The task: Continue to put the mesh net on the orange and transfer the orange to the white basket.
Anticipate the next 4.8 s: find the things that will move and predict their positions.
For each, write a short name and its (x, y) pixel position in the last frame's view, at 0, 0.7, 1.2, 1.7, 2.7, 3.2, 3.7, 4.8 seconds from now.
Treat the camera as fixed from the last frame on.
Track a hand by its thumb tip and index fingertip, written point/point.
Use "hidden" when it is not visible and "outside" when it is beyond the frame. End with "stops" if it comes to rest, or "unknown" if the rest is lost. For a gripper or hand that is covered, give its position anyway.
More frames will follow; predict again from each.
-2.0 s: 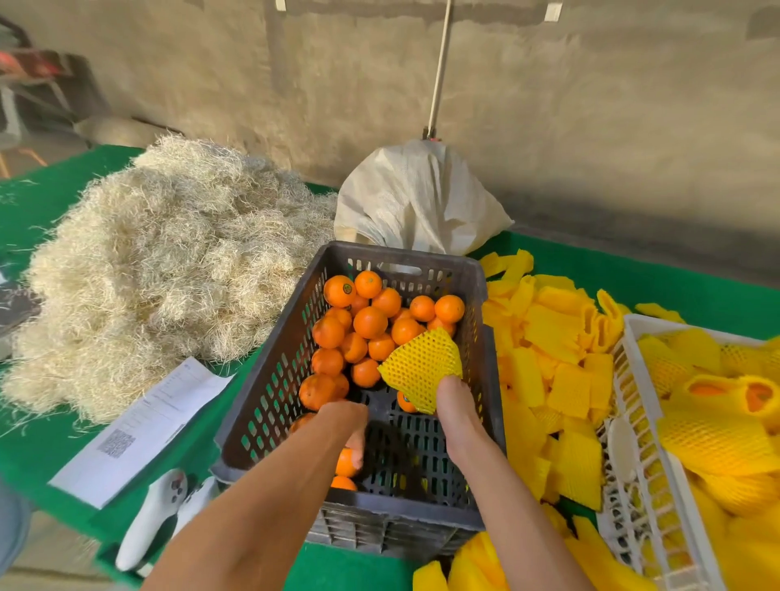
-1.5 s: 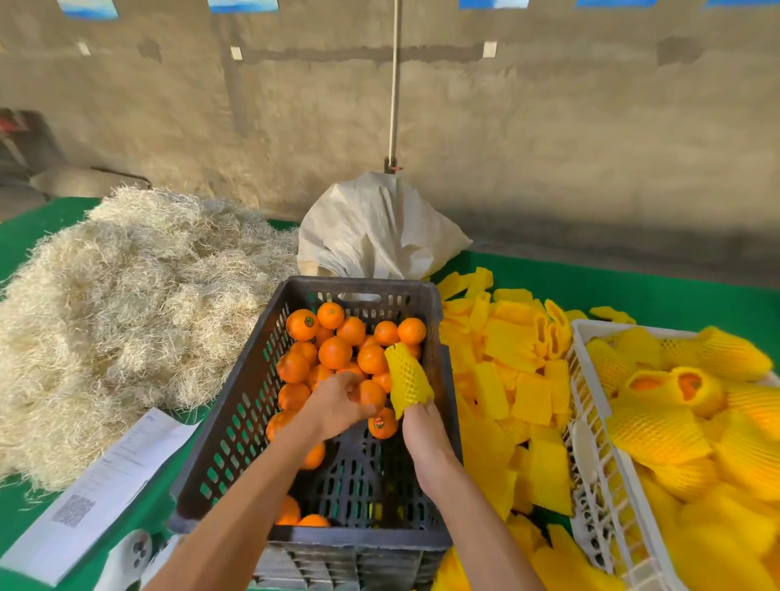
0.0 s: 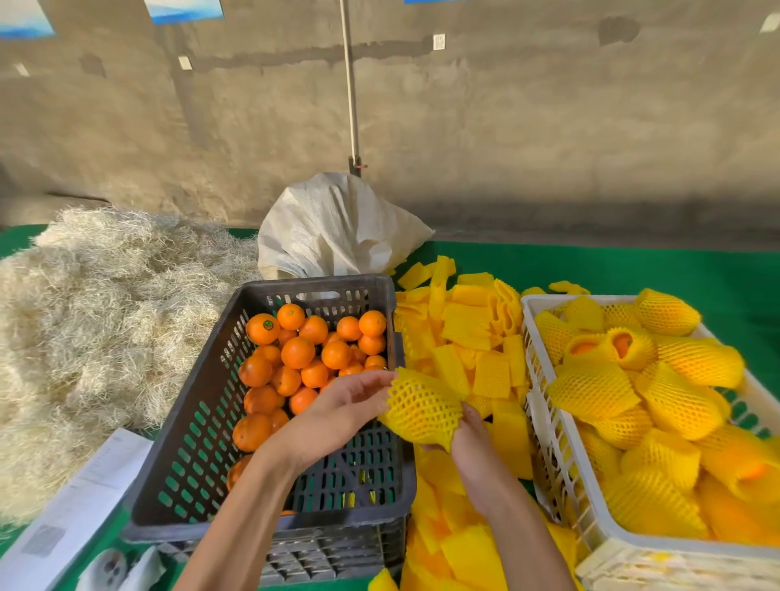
yellow foam mesh net: (422, 408) (475, 373) (652, 413) (614, 447) stops
orange: (417, 407) (482, 372) (684, 409) hidden hidden hidden hidden hidden
yellow foam mesh net: hidden hidden hidden hidden (449, 377) (448, 363) (454, 343) (466, 367)
left hand: (396, 394)/(410, 379) (485, 366)/(456, 362) (626, 385)/(632, 383) (437, 332)/(454, 341) (437, 373)/(439, 374) (426, 359)/(427, 361) (443, 371)/(443, 371) (358, 439)/(354, 407)
right hand: (424, 409)/(427, 404) (528, 385)/(548, 351) (641, 422)/(719, 381) (502, 398)/(513, 373) (451, 383)/(458, 365) (458, 390)/(453, 375) (469, 343)/(441, 341) (457, 351)/(449, 336)

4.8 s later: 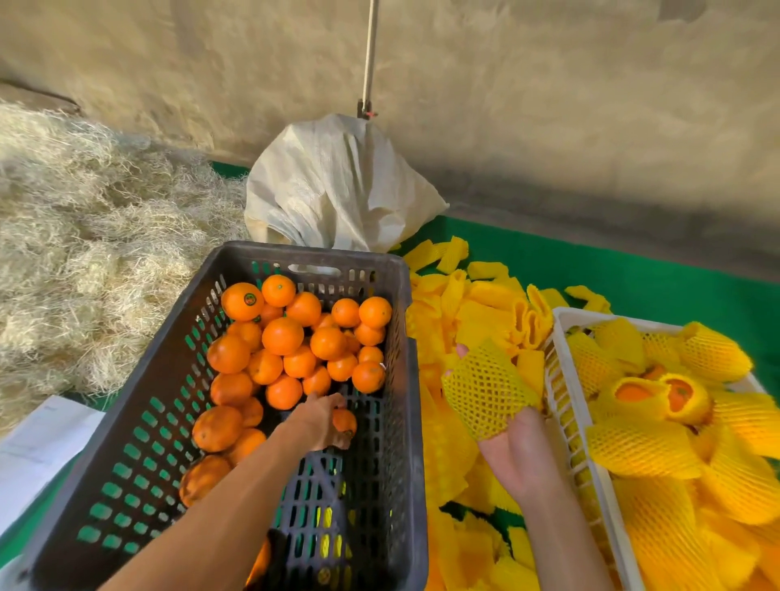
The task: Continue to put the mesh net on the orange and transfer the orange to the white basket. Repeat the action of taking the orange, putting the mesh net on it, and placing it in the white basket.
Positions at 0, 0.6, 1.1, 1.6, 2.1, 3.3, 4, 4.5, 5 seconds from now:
yellow foam mesh net: (486, 389) (487, 383) (503, 411) (530, 400) (571, 374) (591, 320) stops
orange: (341, 423) (412, 323) (513, 428) (558, 409) (597, 384) hidden hidden hidden hidden
yellow foam mesh net: hidden hidden hidden hidden hidden (476, 344) (504, 338) (515, 326) (513, 322)
orange: hidden hidden hidden hidden hidden (350, 360) (394, 294) (487, 324) (481, 329)
left hand: (343, 446)/(341, 404) (432, 326)/(411, 283) (515, 421)/(518, 407) (574, 410)/(544, 376) (642, 352)/(536, 329) (359, 378)/(351, 351) (408, 297)/(384, 287) (507, 333)/(486, 298) (508, 335)/(478, 304)
right hand: (489, 380)/(477, 355) (465, 387)/(482, 348) (522, 421)/(500, 366) (595, 381)/(558, 365) (571, 401)/(615, 312) (482, 358)/(482, 339) (487, 360)/(508, 347) (495, 346)/(501, 347) (526, 333)/(515, 344)

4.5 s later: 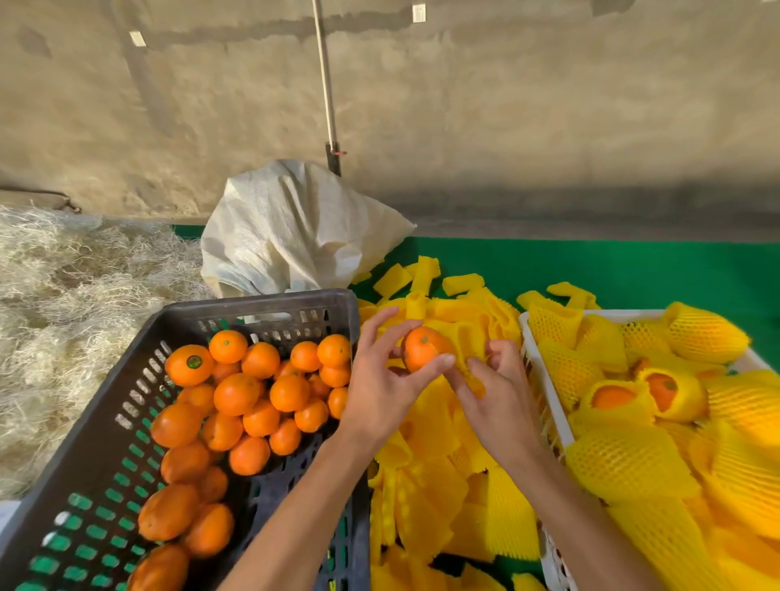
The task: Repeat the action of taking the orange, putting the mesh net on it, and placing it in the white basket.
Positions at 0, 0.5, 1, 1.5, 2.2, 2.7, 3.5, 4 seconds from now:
yellow foam mesh net: (469, 345) (461, 341) (470, 326) (451, 336) (468, 354) (473, 365) (462, 381) (469, 373)
orange: (427, 350) (422, 357) (397, 340) (417, 366) (430, 382) (401, 350) (434, 349) (457, 374)
left hand: (447, 357)/(424, 321) (448, 359)/(418, 329) (394, 322)/(401, 319) (433, 357)/(447, 336) (443, 374)/(456, 375) (390, 330)/(405, 326) (439, 348)/(430, 331) (471, 383)/(458, 343)
right hand: (449, 371)/(461, 370) (474, 352)/(470, 365) (506, 343)/(482, 338) (460, 367)/(455, 373) (475, 375)/(462, 357) (469, 374)/(456, 346) (454, 381)/(451, 359) (472, 370)/(447, 357)

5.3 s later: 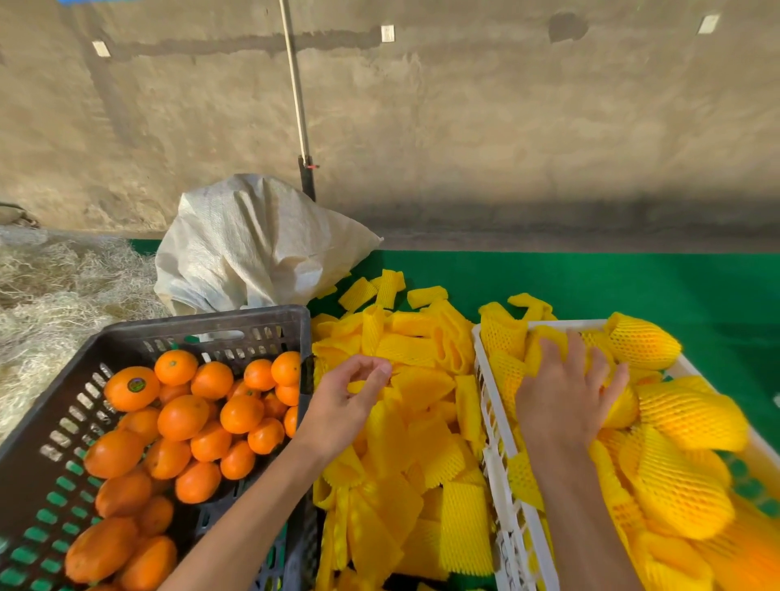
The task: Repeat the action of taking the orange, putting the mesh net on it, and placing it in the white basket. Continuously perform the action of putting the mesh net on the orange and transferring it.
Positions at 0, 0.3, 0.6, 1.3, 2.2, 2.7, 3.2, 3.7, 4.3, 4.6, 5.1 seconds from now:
yellow foam mesh net: hidden hidden hidden (383, 370) (412, 366) (409, 358) (417, 371) (412, 381) (391, 389) (408, 392) (400, 393)
orange: (288, 368) (288, 368) (288, 368) (288, 368) (288, 368) (288, 368) (288, 368) (290, 367) (340, 339) (374, 368) (396, 390)
left hand: (383, 365)/(391, 364) (356, 351)/(372, 354) (355, 349)/(372, 355) (401, 382)/(377, 358) (408, 420)/(411, 417) (406, 395)/(397, 391) (407, 389)/(398, 394) (290, 388)/(279, 346) (355, 362)/(323, 328) (377, 391)/(368, 348) (384, 409)/(387, 361)
right hand: (534, 376)/(548, 343) (459, 362)/(462, 342) (379, 447)/(378, 395) (408, 363)/(394, 359) (440, 369)/(418, 364) (417, 383)/(401, 370) (417, 384)/(399, 363) (409, 389)/(406, 369) (390, 388)/(383, 367) (393, 391)/(392, 368) (399, 373)/(379, 357)

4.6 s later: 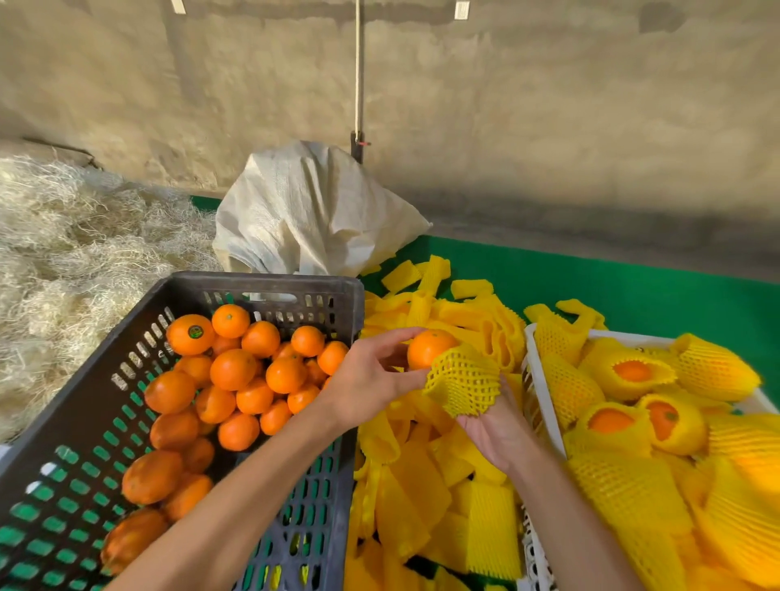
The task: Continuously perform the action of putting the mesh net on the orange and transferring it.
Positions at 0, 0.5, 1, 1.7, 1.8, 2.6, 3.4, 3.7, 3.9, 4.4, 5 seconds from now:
yellow foam mesh net: (462, 380) (459, 379) (424, 349) (641, 335) (696, 348) (709, 363) (720, 361) stops
orange: (431, 351) (453, 377) (432, 348) (654, 342) (710, 355) hidden hidden hidden hidden hidden hidden
yellow foam mesh net: hidden hidden hidden hidden hidden hidden hidden (496, 381) (453, 367) (448, 387) (440, 371)
left hand: (434, 374)/(428, 331) (446, 394)/(449, 346) (398, 317)/(423, 329) (449, 373)/(459, 360) (453, 376)/(462, 364) (459, 391)/(455, 385) (476, 444)/(477, 425) (468, 372)/(470, 362) (425, 346)/(436, 333) (449, 349)/(430, 325) (410, 353)/(420, 347)
right hand: (449, 377)/(445, 355) (458, 360)/(437, 342) (495, 345)/(470, 346) (621, 354)/(681, 313) (673, 375)/(729, 334) (678, 351)/(702, 350) (553, 352)/(566, 330) (516, 347)/(500, 343) (490, 362)/(466, 341) (447, 388)/(441, 365) (461, 390)/(454, 367)

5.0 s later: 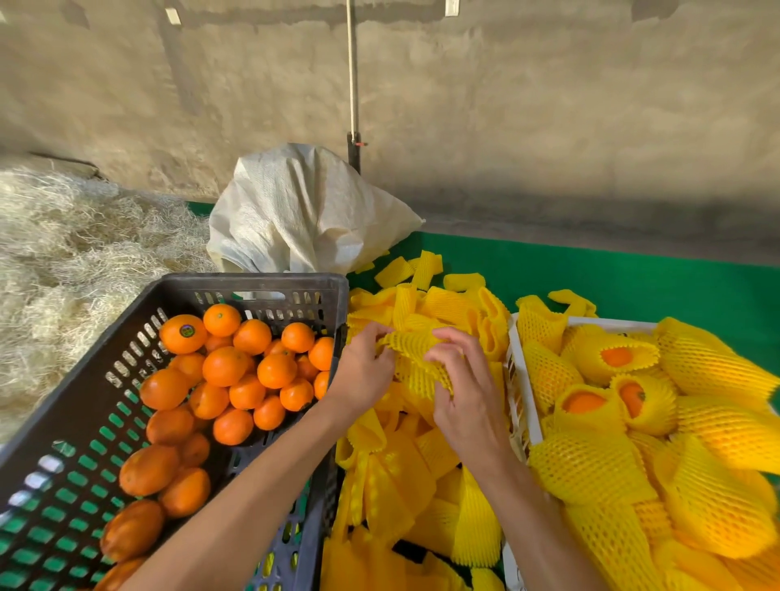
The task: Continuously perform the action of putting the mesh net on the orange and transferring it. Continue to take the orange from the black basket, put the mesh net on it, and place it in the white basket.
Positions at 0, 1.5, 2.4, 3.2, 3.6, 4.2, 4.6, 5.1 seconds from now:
yellow foam mesh net: (417, 359) (449, 378) (458, 380) (427, 368) (455, 346) (575, 365) (570, 357) (539, 329)
orange: (277, 370) (285, 344) (447, 383) (407, 365) (455, 349) hidden hidden hidden
left hand: (389, 344)/(399, 337) (299, 355)/(273, 334) (451, 371)/(445, 379) (422, 376)/(400, 350) (428, 342)/(433, 334) (423, 349)/(427, 351) (422, 350)/(427, 354) (419, 354)/(421, 356)
right hand: (437, 377)/(427, 354) (462, 365)/(462, 357) (455, 367)/(455, 360) (448, 357)/(440, 354) (442, 376)/(467, 317) (581, 358)/(597, 325) (543, 352)/(595, 314) (423, 387)/(444, 366)

